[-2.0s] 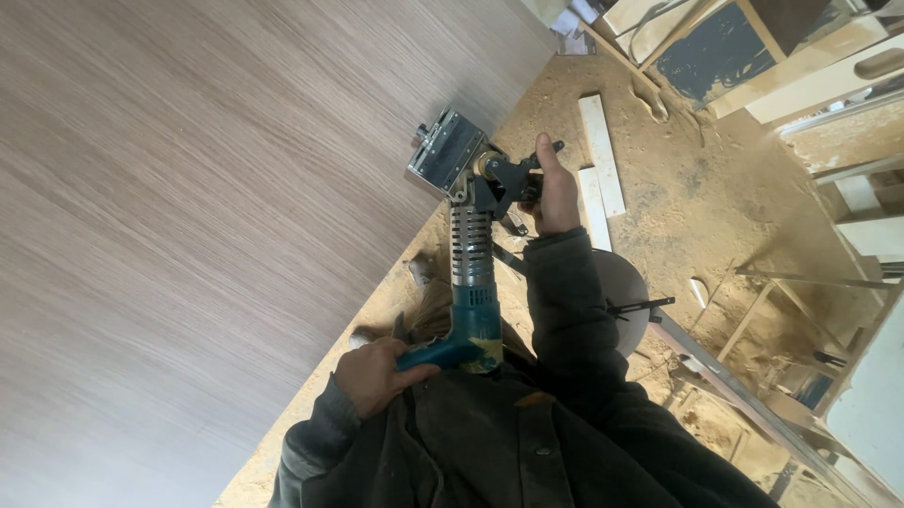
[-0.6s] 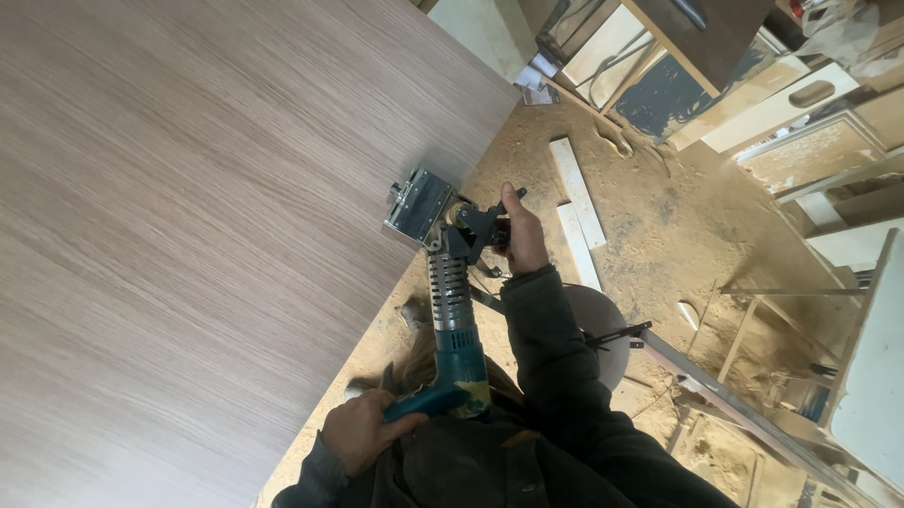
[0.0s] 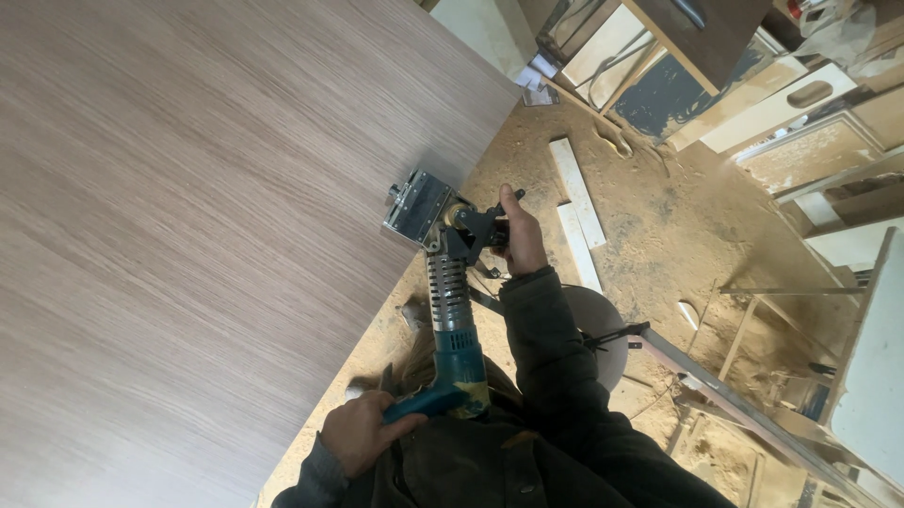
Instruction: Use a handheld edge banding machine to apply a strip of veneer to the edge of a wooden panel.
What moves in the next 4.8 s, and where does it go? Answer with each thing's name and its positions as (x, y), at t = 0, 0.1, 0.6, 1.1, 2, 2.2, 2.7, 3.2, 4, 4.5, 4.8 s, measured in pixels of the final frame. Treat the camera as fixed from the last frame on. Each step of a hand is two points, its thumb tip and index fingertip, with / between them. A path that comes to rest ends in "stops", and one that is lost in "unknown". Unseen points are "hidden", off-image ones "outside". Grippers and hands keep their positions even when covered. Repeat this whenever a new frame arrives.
teal handheld edge banding machine: (448, 282) (446, 283) (445, 285) (443, 290) (439, 299) (436, 298) (438, 303) (434, 306) (430, 314) (425, 318) (423, 321)
left hand: (421, 422)/(387, 428) (420, 422)/(387, 426) (418, 424)/(385, 427) (415, 430)/(383, 436) (411, 442)/(379, 439) (408, 439)/(377, 437) (411, 448)/(379, 445) (410, 454)/(379, 451) (402, 459)/(369, 459) (397, 462)/(365, 463) (395, 466)/(362, 467)
right hand: (509, 187)/(489, 221) (509, 188)/(489, 221) (507, 191)/(489, 222) (504, 195)/(486, 226) (500, 203)/(481, 234) (501, 203)/(481, 230) (497, 209)/(481, 237) (495, 212)/(480, 237) (492, 217)/(476, 244) (490, 221)/(473, 250) (487, 224)/(470, 250)

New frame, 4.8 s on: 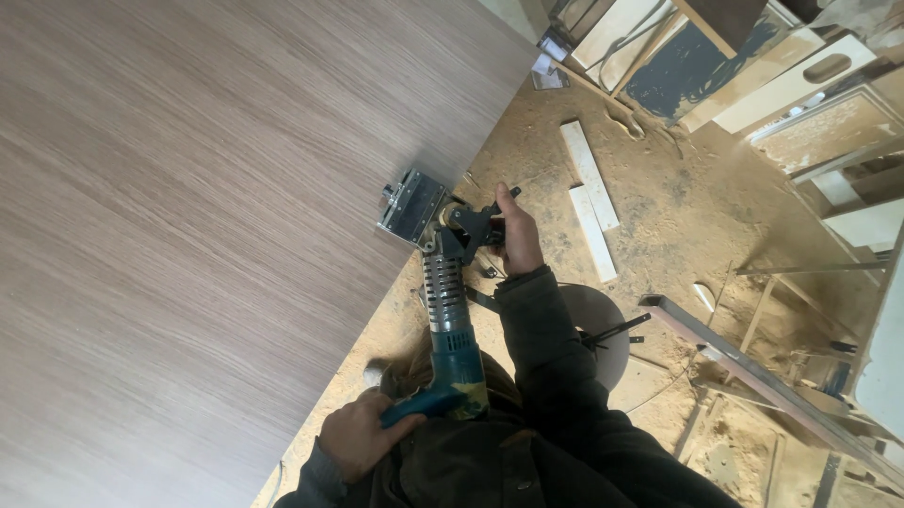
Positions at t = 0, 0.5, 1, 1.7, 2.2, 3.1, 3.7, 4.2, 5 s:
left hand: (420, 421)/(387, 424) (419, 424)/(387, 426) (423, 424)/(389, 427) (423, 425)/(395, 426) (429, 422)/(399, 419) (441, 427)/(417, 412) (442, 437)/(414, 430) (442, 447)/(413, 441) (438, 457)/(412, 447)

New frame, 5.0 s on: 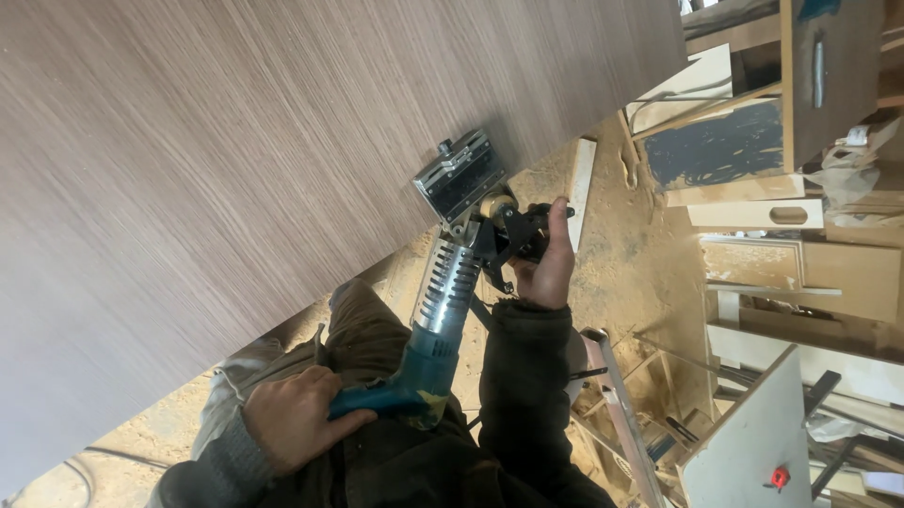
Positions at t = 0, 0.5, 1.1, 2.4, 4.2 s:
teal handheld edge banding machine: (451, 270) (447, 272) (438, 279) (429, 290) (410, 326)
left hand: (368, 422)/(338, 397) (361, 428)/(327, 402) (352, 430)/(320, 405) (340, 437)/(311, 402) (305, 465)/(299, 462)
right hand: (566, 205)/(533, 209) (563, 209)/(529, 212) (555, 214)/(521, 214) (542, 222)/(512, 226) (541, 244)/(504, 237)

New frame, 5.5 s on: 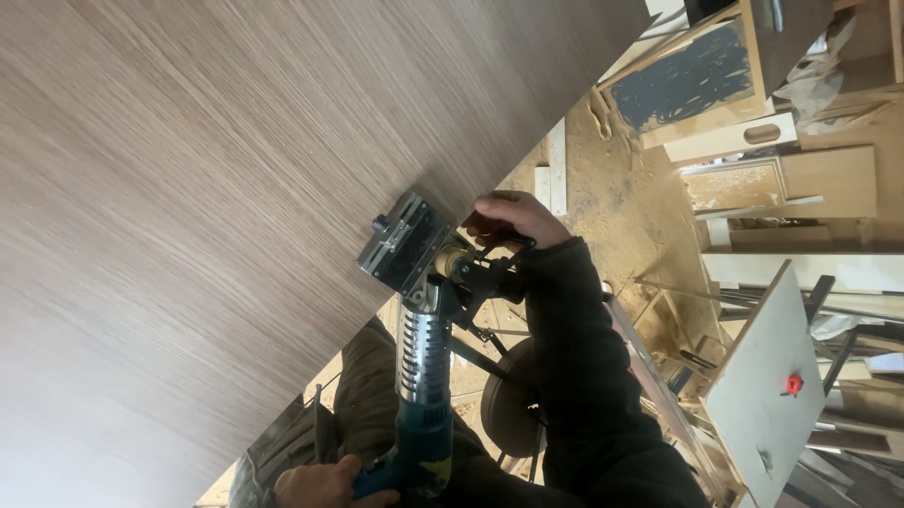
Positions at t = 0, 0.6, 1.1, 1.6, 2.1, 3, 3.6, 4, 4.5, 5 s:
teal handheld edge banding machine: (427, 330) (417, 329) (415, 328) (409, 335) (406, 338) (403, 344) (400, 352) stops
left hand: (387, 498)/(346, 480) (385, 499)/(345, 474) (388, 491)/(343, 470) (376, 498)/(336, 477) (371, 504)/(329, 486) (344, 374)/(379, 400) (408, 489)/(411, 448) (416, 481)/(409, 433) (406, 485)/(406, 440) (404, 482)/(401, 438)
right hand: (475, 207)/(465, 212) (535, 203)/(483, 227) (513, 221)/(479, 234) (502, 231)/(470, 241) (498, 236)/(465, 246) (496, 246)/(466, 251) (491, 253)/(463, 259) (493, 256)/(464, 260) (500, 248)/(466, 257) (569, 177)/(499, 188)

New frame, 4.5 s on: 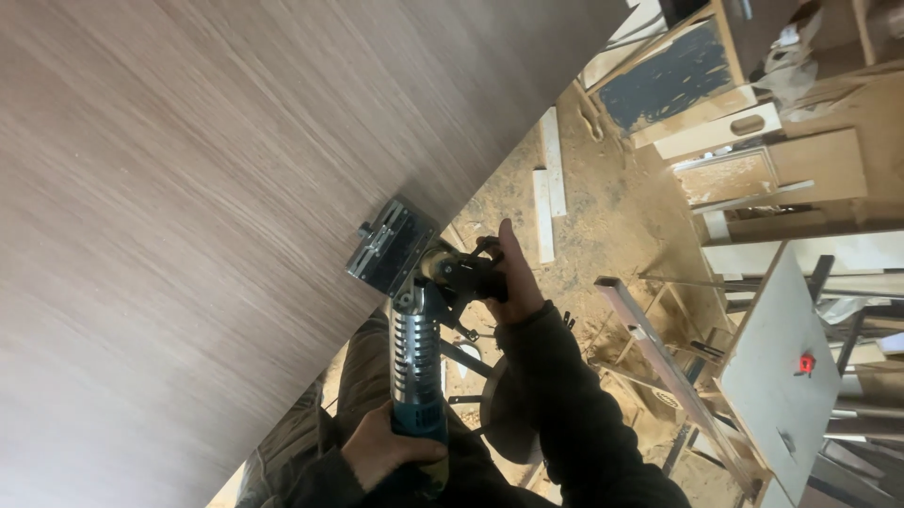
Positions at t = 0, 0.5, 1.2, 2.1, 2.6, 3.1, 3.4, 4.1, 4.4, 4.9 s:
teal handheld edge banding machine: (417, 332) (415, 333) (422, 327) (418, 331) (419, 336) (410, 338) (411, 335) (406, 342) stops
left hand: (438, 453)/(432, 417) (435, 453)/(427, 418) (442, 448)/(432, 412) (437, 457)/(431, 421) (436, 457)/(430, 420) (428, 461)/(422, 422) (430, 461)/(423, 424) (427, 470)/(420, 436) stops
right hand: (510, 224)/(477, 240) (568, 149)/(503, 173) (542, 152)/(478, 191) (568, 162)/(504, 191) (572, 130)/(500, 160) (565, 157)/(504, 191) (547, 147)/(479, 178) (533, 185)/(469, 209) (574, 134)/(508, 163) (549, 136)/(482, 166)

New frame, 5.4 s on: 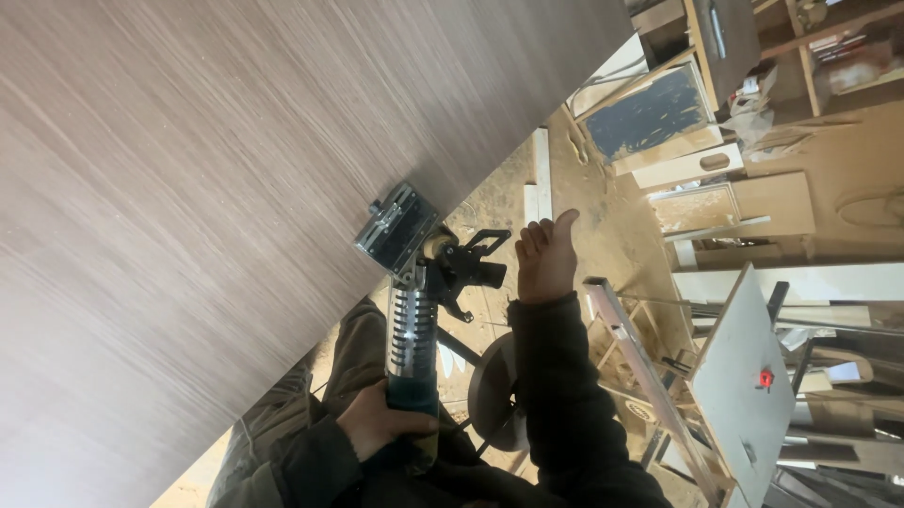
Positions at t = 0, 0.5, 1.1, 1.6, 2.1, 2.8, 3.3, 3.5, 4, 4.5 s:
teal handheld edge banding machine: (414, 308) (409, 312) (403, 337) (401, 341) (395, 341) (390, 345) (380, 355) (376, 355) (372, 360) (368, 365)
left hand: (429, 427)/(425, 401) (425, 429)/(420, 408) (414, 455)/(407, 420) (412, 459)/(402, 419) (407, 461)/(396, 425) (396, 469)/(386, 428) (387, 483)/(380, 439) (382, 483)/(377, 442) (377, 491)/(371, 448) (369, 498)/(364, 457)
right hand: (580, 212)/(544, 231) (525, 228)/(457, 250) (507, 194)/(452, 201) (509, 196)/(449, 200) (510, 203)/(448, 207) (508, 209)/(438, 208) (505, 218)/(440, 216) (505, 221)/(442, 220) (501, 225)/(438, 226) (497, 231)/(436, 230)

